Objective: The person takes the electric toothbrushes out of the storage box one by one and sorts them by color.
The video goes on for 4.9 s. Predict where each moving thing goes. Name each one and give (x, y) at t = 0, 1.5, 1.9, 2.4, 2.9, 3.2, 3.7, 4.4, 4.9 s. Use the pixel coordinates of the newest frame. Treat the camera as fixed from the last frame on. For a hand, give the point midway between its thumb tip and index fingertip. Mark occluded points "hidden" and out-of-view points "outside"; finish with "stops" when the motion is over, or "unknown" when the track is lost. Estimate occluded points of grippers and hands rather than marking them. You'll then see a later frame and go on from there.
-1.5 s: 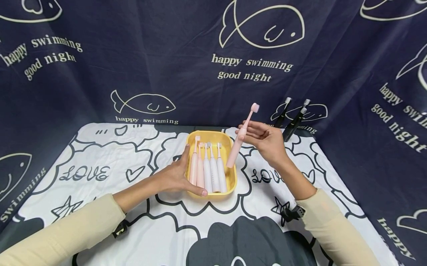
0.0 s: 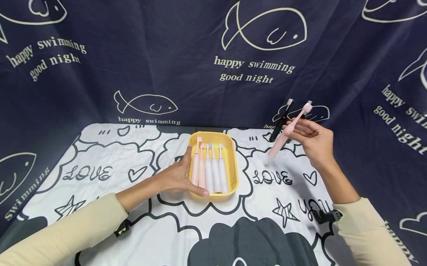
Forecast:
pink electric toothbrush: (286, 134) (300, 140) stops
right hand: (293, 126) (307, 133) (306, 135) (307, 137) (307, 139) (308, 141) (309, 147) (301, 155) (291, 155)

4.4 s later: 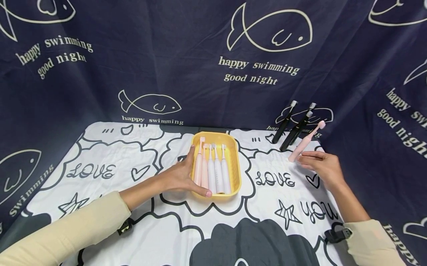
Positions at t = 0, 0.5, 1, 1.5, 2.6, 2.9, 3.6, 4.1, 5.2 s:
right hand: (304, 157) (294, 156) (285, 156) (276, 151) (252, 144) (249, 143) (240, 144) (232, 146) (213, 147)

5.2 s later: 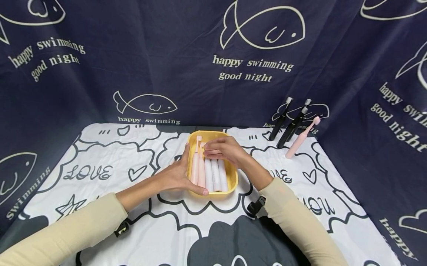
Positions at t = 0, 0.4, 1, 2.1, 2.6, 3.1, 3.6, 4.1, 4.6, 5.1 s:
pale pink electric toothbrush: (195, 163) (195, 163) (195, 163) (197, 160) (198, 158) (199, 156) (205, 153) (211, 154) (219, 154) (225, 155)
right hand: (209, 146) (205, 145) (202, 146) (203, 144) (203, 142) (209, 136) (217, 134) (223, 133) (230, 133) (237, 133)

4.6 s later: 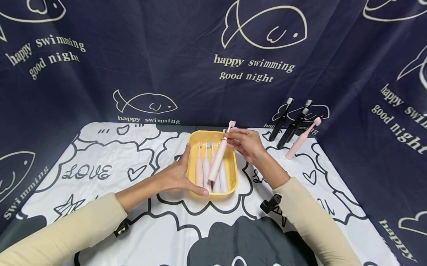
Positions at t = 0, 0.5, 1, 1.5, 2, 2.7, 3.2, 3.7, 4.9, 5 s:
pale pink electric toothbrush: (220, 154) (226, 155) (233, 153) (243, 151) (255, 149) (265, 147) (270, 144) (275, 138) stops
right hand: (230, 133) (238, 133) (244, 131) (256, 129) (268, 127) (278, 127) (283, 124) (286, 122) (287, 127) (287, 127)

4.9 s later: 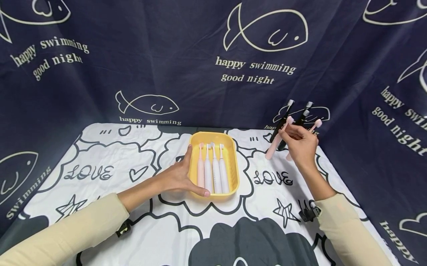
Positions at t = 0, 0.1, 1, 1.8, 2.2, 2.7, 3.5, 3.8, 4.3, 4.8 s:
right hand: (288, 128) (288, 129) (288, 133) (288, 143) (282, 151) (275, 154) (258, 149) (252, 145) (243, 142) (236, 142)

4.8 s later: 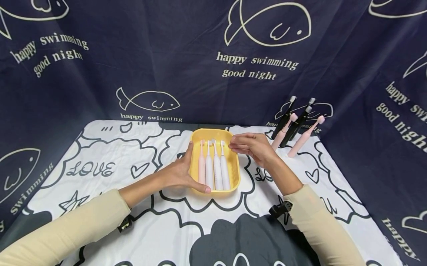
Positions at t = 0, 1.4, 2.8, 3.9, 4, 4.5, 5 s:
right hand: (237, 139) (219, 142) (207, 145) (202, 150) (202, 150) (200, 152) (203, 148)

